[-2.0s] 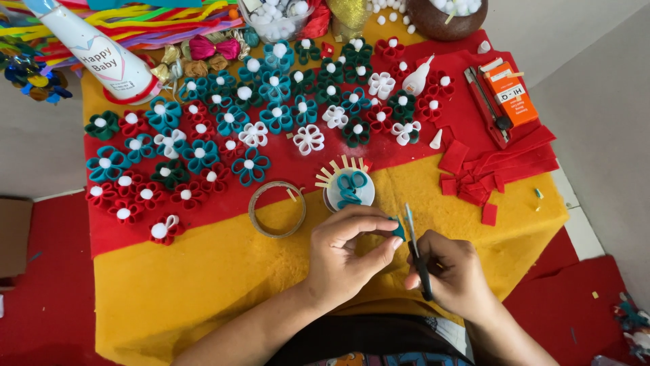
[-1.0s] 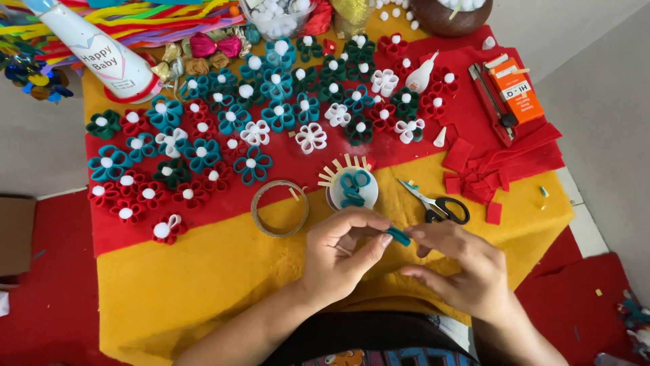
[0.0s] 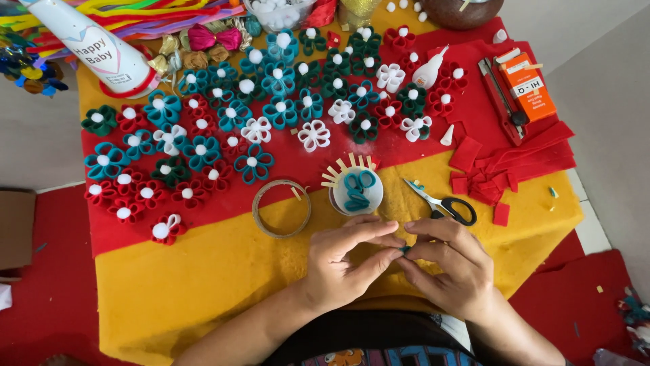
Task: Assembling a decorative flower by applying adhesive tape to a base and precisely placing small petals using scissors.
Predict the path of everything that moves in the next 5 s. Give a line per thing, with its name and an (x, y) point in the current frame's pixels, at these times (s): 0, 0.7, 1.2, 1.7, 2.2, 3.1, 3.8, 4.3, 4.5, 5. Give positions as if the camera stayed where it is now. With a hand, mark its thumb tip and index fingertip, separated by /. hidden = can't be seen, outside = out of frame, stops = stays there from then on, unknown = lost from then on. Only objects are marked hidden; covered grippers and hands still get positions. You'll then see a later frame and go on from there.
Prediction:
folded teal felt petal: (404, 249) (383, 255) (399, 220) (401, 214) (386, 203) (373, 203) (369, 202) (365, 203) (365, 203) (375, 203)
folded teal felt petal pair: (356, 203) (356, 203) (356, 203) (362, 202) (342, 204) (348, 201) (350, 203) (349, 203) (347, 202) (344, 207)
left hand: (396, 256)/(395, 227) (373, 258)/(371, 230) (350, 227)/(356, 189) (355, 207)/(373, 186) (353, 213)/(360, 192) (359, 213)/(353, 192) (357, 216)/(355, 195) (359, 216)/(356, 193) (362, 224)/(350, 188) (352, 214)/(350, 190)
right hand: (400, 260)/(412, 255) (377, 270)/(388, 263) (399, 235)/(404, 228) (406, 215)/(401, 207) (388, 206)/(388, 196) (375, 204)/(371, 195) (367, 204)/(364, 194) (367, 206)/(361, 194) (367, 206)/(360, 196) (375, 205)/(370, 194)

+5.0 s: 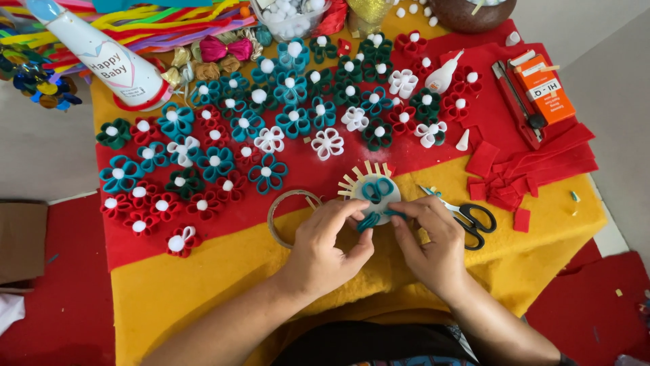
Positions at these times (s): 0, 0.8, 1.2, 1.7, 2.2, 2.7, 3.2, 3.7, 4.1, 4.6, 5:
folded teal felt petal: (394, 213) (385, 214) (383, 215) (376, 214) (377, 220) (379, 219) (375, 219) stops
right hand: (395, 216)/(389, 205) (387, 217)/(382, 206) (386, 222)/(379, 206) (385, 225)/(380, 207) (384, 225)/(393, 211) (384, 221)/(385, 204) (382, 225)/(384, 213) (380, 218)/(382, 212) (380, 222)/(380, 205) (377, 220)/(377, 207) (377, 220)/(376, 212)

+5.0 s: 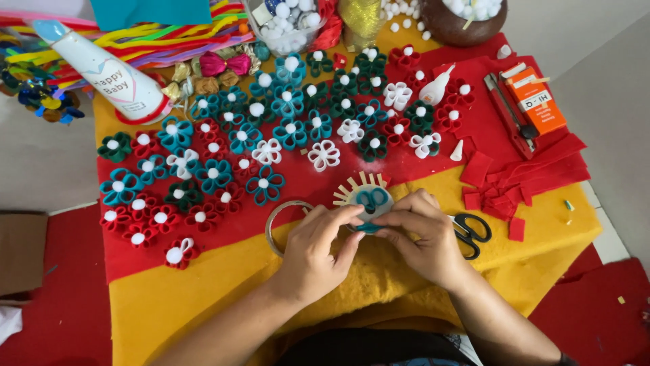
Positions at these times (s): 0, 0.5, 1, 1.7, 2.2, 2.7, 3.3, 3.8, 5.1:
folded teal felt petal: (370, 229) (370, 224) (369, 226) (368, 226) (366, 223) (375, 237) (375, 239) (364, 232) (370, 247)
folded teal felt petal pair: (366, 227) (367, 222) (366, 222) (365, 223) (363, 221) (374, 233) (373, 235) (360, 229) (367, 244)
small strip of adhesive tape: hidden hidden (383, 180) (383, 176) (400, 168) (418, 191) (414, 201) (389, 240) (384, 251)
left hand: (361, 229)/(364, 206) (359, 230)/(356, 196) (370, 234)/(360, 194) (361, 230)/(364, 197) (357, 230)/(367, 208) (361, 249)/(364, 219) (370, 247)/(359, 207) (367, 239)/(356, 204) (372, 257)/(365, 212)
right hand: (376, 230)/(375, 222) (384, 234)/(382, 213) (397, 232)/(379, 231) (393, 172)/(390, 174) (407, 162)/(403, 161) (394, 266)/(433, 197) (391, 248)/(414, 199) (388, 248)/(392, 240) (390, 256)/(387, 208)

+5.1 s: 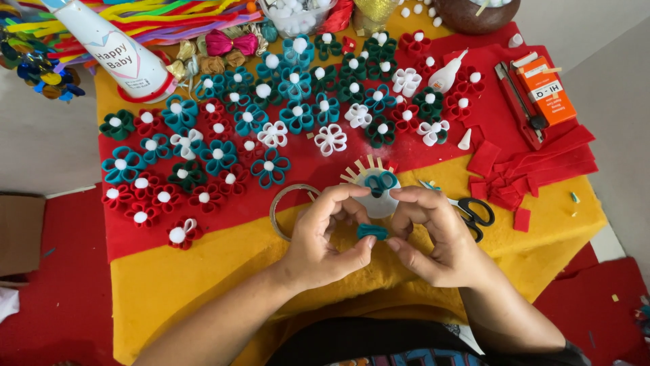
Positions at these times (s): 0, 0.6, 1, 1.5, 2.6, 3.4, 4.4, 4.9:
black-handled scissors: (462, 206) (462, 206) (462, 206) (462, 206) (462, 206) (462, 208) (421, 260) (414, 255)
small strip of adhesive tape: (389, 237) (387, 239) (387, 240) (386, 236) (391, 236) (390, 215) (399, 230) (398, 228)
left hand: (375, 243)/(370, 198) (374, 243)/(367, 197) (375, 244)/(368, 198) (375, 243)/(370, 201) (378, 253)/(374, 227) (371, 232)/(372, 216) (380, 244)/(384, 221) (381, 242)/(384, 220)
right hand: (393, 242)/(392, 194) (396, 242)/(404, 192) (394, 242)/(407, 191) (390, 239)/(404, 190) (393, 241)/(392, 229) (478, 223)/(485, 208) (408, 295)/(401, 267) (402, 288)/(404, 267)

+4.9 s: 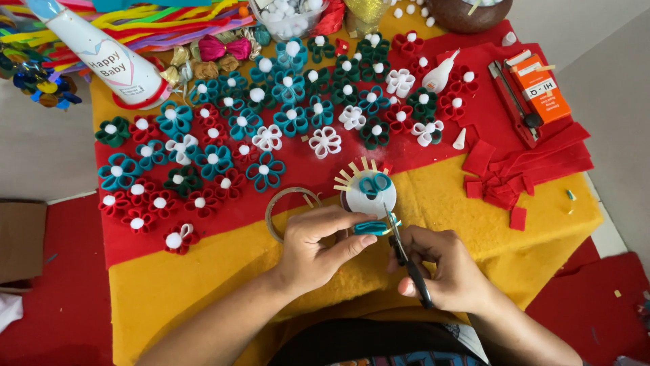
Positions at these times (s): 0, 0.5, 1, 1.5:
black-handled scissors: (404, 255) (401, 252) (444, 204) (467, 200)
folded teal felt petal: (371, 229) (369, 224) (342, 210) (349, 216)
folded teal felt petal pair: (369, 225) (366, 221) (339, 206) (347, 213)
small strip of adhesive tape: (389, 229) (388, 221) (358, 207) (367, 214)
left hand: (372, 243)/(375, 221) (369, 238)/(373, 220) (348, 221)/(348, 204) (355, 222)/(356, 203)
right hand: (394, 288)/(397, 267) (386, 282)/(403, 266) (452, 231)/(459, 204) (390, 200)/(384, 188)

